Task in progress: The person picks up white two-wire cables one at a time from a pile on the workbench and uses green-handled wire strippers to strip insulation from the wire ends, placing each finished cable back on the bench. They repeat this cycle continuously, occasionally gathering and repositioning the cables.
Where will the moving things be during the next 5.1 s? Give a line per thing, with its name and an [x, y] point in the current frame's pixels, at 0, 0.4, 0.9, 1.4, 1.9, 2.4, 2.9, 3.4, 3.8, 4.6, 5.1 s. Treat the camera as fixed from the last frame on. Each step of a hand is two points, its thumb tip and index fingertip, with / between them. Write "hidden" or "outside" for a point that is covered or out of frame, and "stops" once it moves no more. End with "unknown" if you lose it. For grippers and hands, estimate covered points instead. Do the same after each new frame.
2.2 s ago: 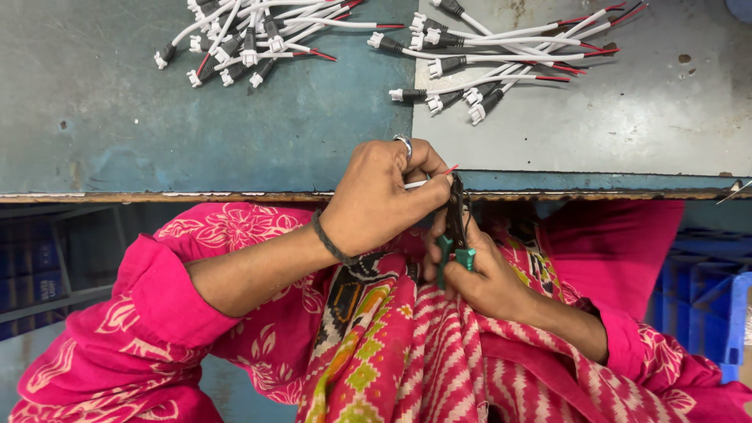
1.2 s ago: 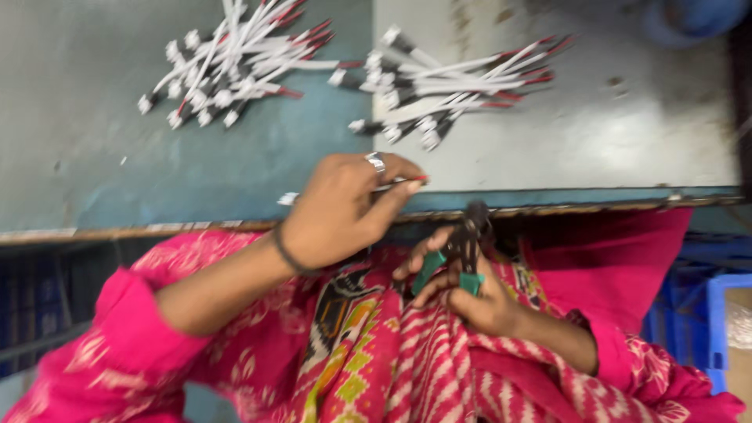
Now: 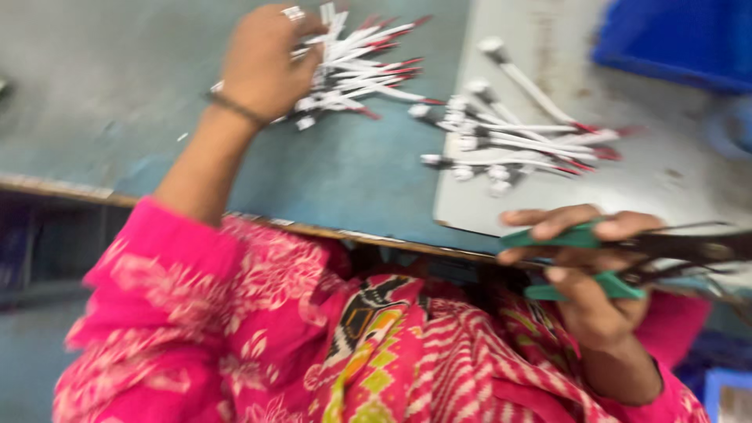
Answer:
green-handled wire strippers: [640, 258] [589, 232] [586, 232] [582, 233] [578, 237] [575, 235] [577, 229] [562, 241] [458, 289] [445, 292] [445, 290]
white two-wire cable: hidden hidden hidden hidden hidden hidden [316, 54] [365, 151] [396, 215] [411, 249] [411, 249]
left hand: [324, 49]/[323, 29] [378, 115]/[370, 40] [371, 117]/[361, 54] [357, 131]/[345, 63] [344, 92]/[348, 43] [352, 129]/[348, 119] [335, 37]/[339, 45] unknown
right hand: [550, 269]/[596, 228] [525, 248]/[567, 198] [528, 245]/[569, 199] [523, 248]/[562, 197] [515, 249]/[554, 203] [515, 248]/[553, 200] [519, 244]/[556, 193] [502, 264]/[530, 216] [447, 322]/[434, 281] [433, 329]/[426, 280] [433, 321]/[430, 269]

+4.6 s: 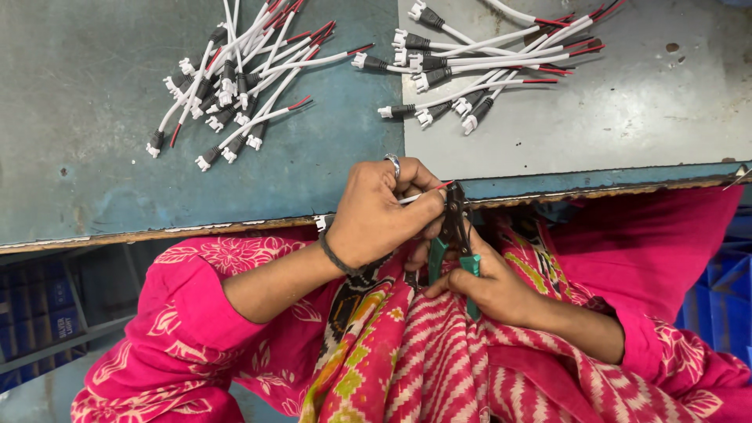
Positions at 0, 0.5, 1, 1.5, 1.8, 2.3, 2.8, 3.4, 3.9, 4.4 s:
left hand: [439, 196]/[438, 200] [440, 193]/[436, 203] [442, 197]/[436, 203] [445, 196]/[441, 203] [446, 195]/[454, 200] [441, 192]/[445, 184] [450, 191]/[450, 195] [450, 200]/[445, 198] [452, 200]/[445, 202] [449, 201]/[443, 204]
right hand: [450, 274]/[432, 228] [449, 266]/[433, 215] [448, 265]/[436, 214] [446, 267]/[439, 237] [448, 275]/[437, 240] [459, 277]/[442, 234] [461, 275]/[443, 224] [458, 271]/[446, 218] [460, 267]/[443, 224] [454, 266]/[444, 237]

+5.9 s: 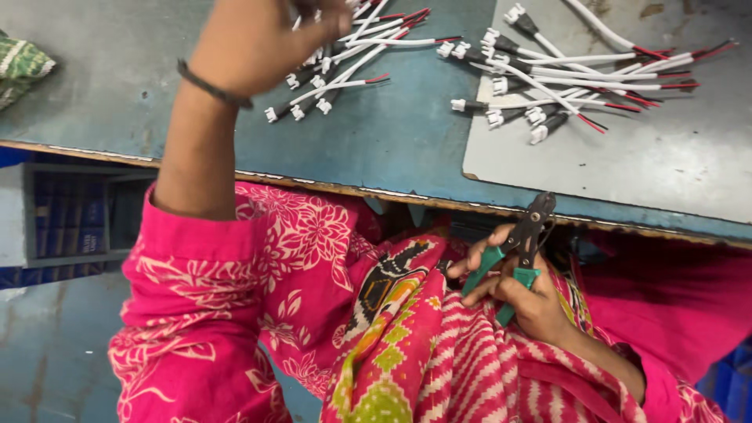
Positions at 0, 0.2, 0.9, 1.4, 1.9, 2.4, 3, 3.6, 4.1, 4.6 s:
green-handled wire strippers: [517, 249] [511, 252] [509, 253] [494, 260] [497, 257] [498, 261] [499, 256] stops
white two-wire cable: [325, 88] [341, 83] [507, 18] [537, 65] stops
white two-wire cable: hidden hidden hidden [387, 41] [428, 12] [507, 36] stops
white two-wire cable: hidden hidden hidden hidden hidden hidden [363, 37] [358, 31] [358, 25] outside
left hand: [343, 25]/[339, 8] [362, 91]/[359, 74] [535, 23]/[530, 10] [430, 51]/[422, 35] [488, 12]/outside [384, 32]/[379, 14] [375, 49]/[366, 41] [368, 35]/[362, 31] [369, 33]/[361, 29] outside
right hand: [497, 281]/[492, 239] [494, 285]/[487, 242] [491, 285]/[485, 241] [484, 294]/[473, 251] [483, 290]/[474, 249] [485, 294]/[475, 252] [485, 286]/[474, 249] [486, 286]/[476, 250] [484, 286]/[473, 249] [482, 288]/[470, 249]

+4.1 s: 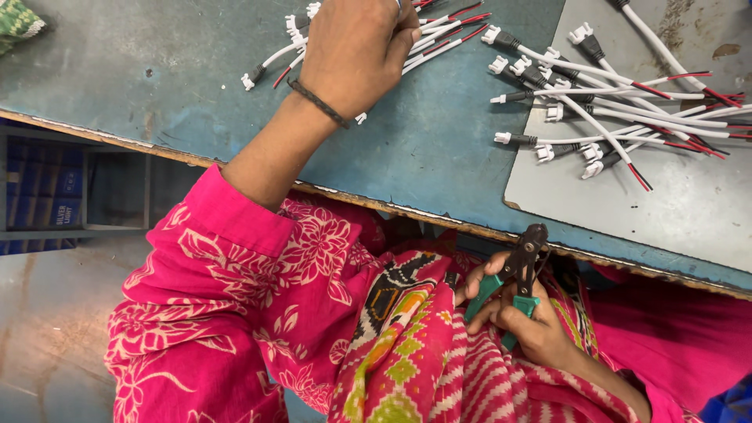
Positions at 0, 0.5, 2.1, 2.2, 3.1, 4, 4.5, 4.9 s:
white two-wire cable: [399, 24] outside [526, 119] stops
left hand: [410, 33]/[402, 28] outside outside unknown

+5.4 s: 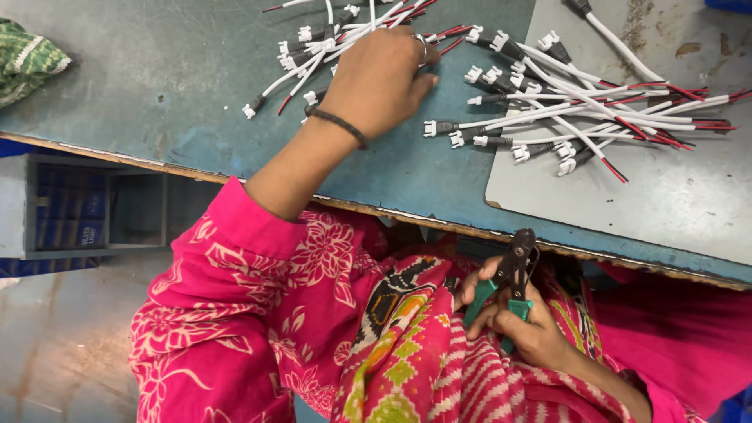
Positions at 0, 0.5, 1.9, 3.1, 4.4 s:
white two-wire cable: [399, 75] [442, 79] [483, 124] stops
white two-wire cable: [360, 95] [360, 95] [376, 80] [463, 103] [463, 103]
white two-wire cable: hidden hidden hidden [403, 36] [455, 213]
left hand: [431, 77]/[429, 58] [435, 101]/[429, 103] [405, 74]/[404, 74] [433, 33]/[423, 31] [498, 210]/[496, 206]

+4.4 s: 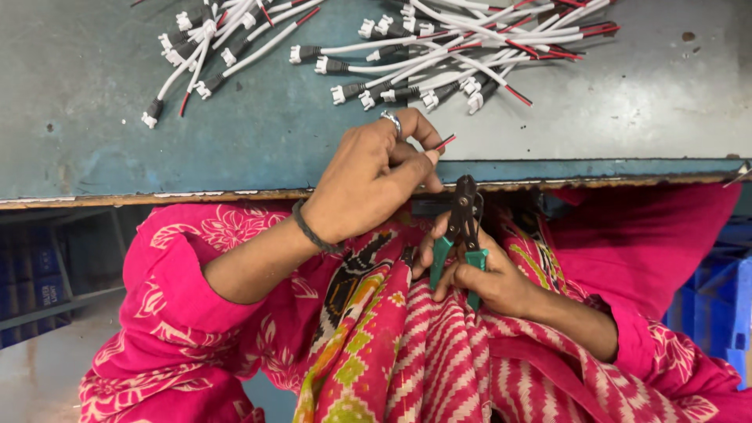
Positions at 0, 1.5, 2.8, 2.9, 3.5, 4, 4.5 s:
white two-wire cable: [394, 168] [405, 194] [415, 196] [415, 196] [413, 200] [407, 201] [406, 196]
left hand: [432, 155]/[431, 152] [445, 184]/[438, 184] [455, 185]/[445, 187] [453, 189]/[444, 188] [453, 188]/[441, 190] [451, 188]/[443, 196] [449, 187]/[451, 181]
right hand: [455, 272]/[436, 231] [450, 261]/[437, 203] [452, 258]/[442, 210] [453, 258]/[440, 217] [448, 260]/[438, 217] [445, 262]/[437, 231] [445, 265]/[434, 225]

